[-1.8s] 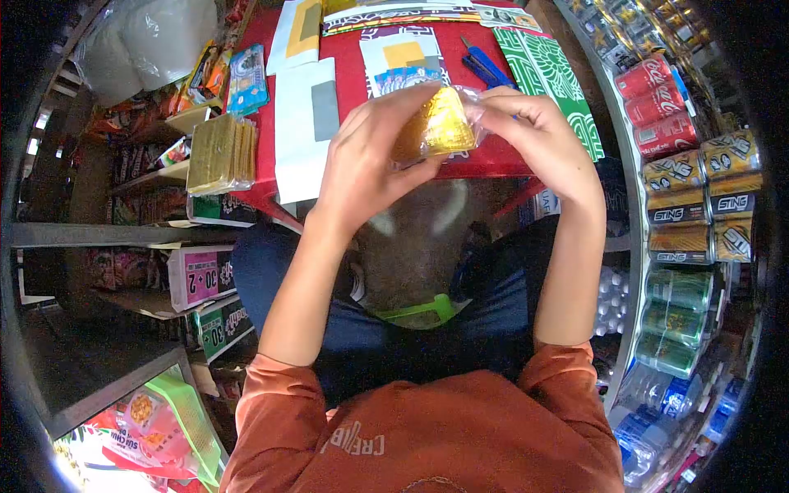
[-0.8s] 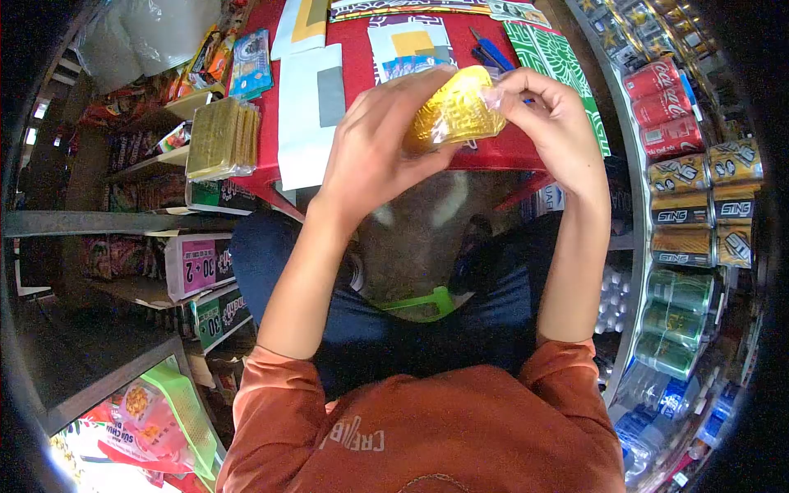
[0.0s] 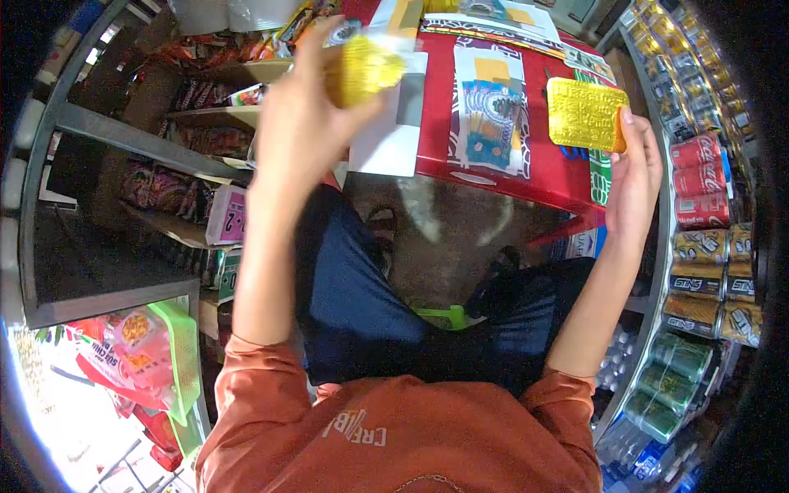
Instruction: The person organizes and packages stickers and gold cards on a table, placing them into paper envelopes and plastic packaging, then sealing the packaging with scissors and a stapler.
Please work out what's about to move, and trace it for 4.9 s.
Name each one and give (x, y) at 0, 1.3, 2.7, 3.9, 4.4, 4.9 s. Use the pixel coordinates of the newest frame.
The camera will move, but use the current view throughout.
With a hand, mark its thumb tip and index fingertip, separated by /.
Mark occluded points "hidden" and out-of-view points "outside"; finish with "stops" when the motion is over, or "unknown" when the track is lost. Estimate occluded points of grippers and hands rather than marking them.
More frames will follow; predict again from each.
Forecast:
plastic pack of gold cards: (362, 70) (299, 100) stops
folded gold card with cream inside: (587, 115) (535, 111) (517, 124) (508, 252) (521, 239) (492, 253)
left hand: (388, 93)/(341, 25) (511, 147)/(512, 78) (497, 121)/(500, 96) (483, 209)/(492, 192) (479, 218)/(494, 195) (435, 168)/(451, 153)
right hand: (628, 116)/(621, 118) (575, 114)/(564, 112) (537, 152)/(537, 160) (533, 286)/(545, 239) (531, 289)/(548, 260) (520, 278)/(521, 271)

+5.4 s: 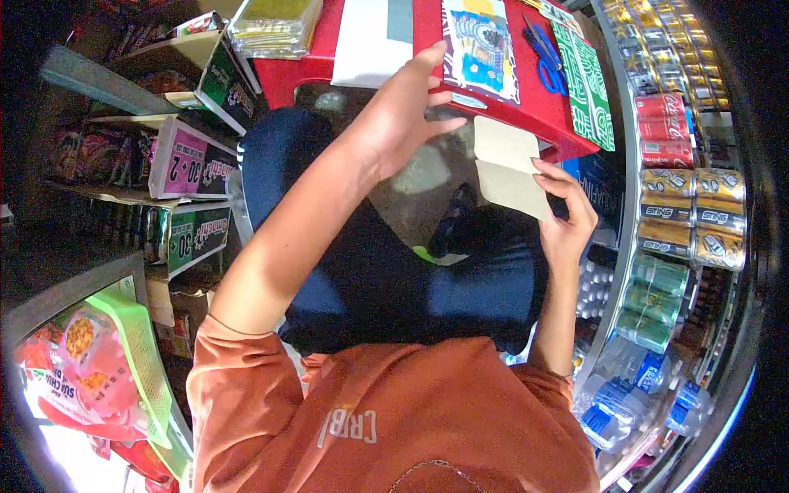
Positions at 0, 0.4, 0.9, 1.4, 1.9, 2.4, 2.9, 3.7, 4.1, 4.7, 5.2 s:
folded gold card with cream inside: (509, 166) (505, 164) (502, 153) (510, 142) (545, 141) (504, 121) (492, 114) (489, 109) stops
left hand: (445, 46)/(445, 57) (440, 52)/(459, 80) (434, 47)/(463, 78) (434, 41)/(468, 72) (433, 42)/(468, 72) (440, 46)/(470, 77) (438, 51)/(469, 81) (504, 65)/(500, 45) (499, 50)/(502, 24) (477, 56)/(486, 36) (471, 58)/(483, 41)
right hand: (534, 188)/(542, 180) (531, 187)/(539, 178) (525, 175)/(533, 168) (533, 162)/(542, 155) (567, 164)/(573, 155) (530, 145)/(535, 133) (521, 131)/(521, 117) (518, 141)/(522, 128) (517, 145)/(519, 130) (514, 144)/(518, 129) (514, 130)/(520, 118)

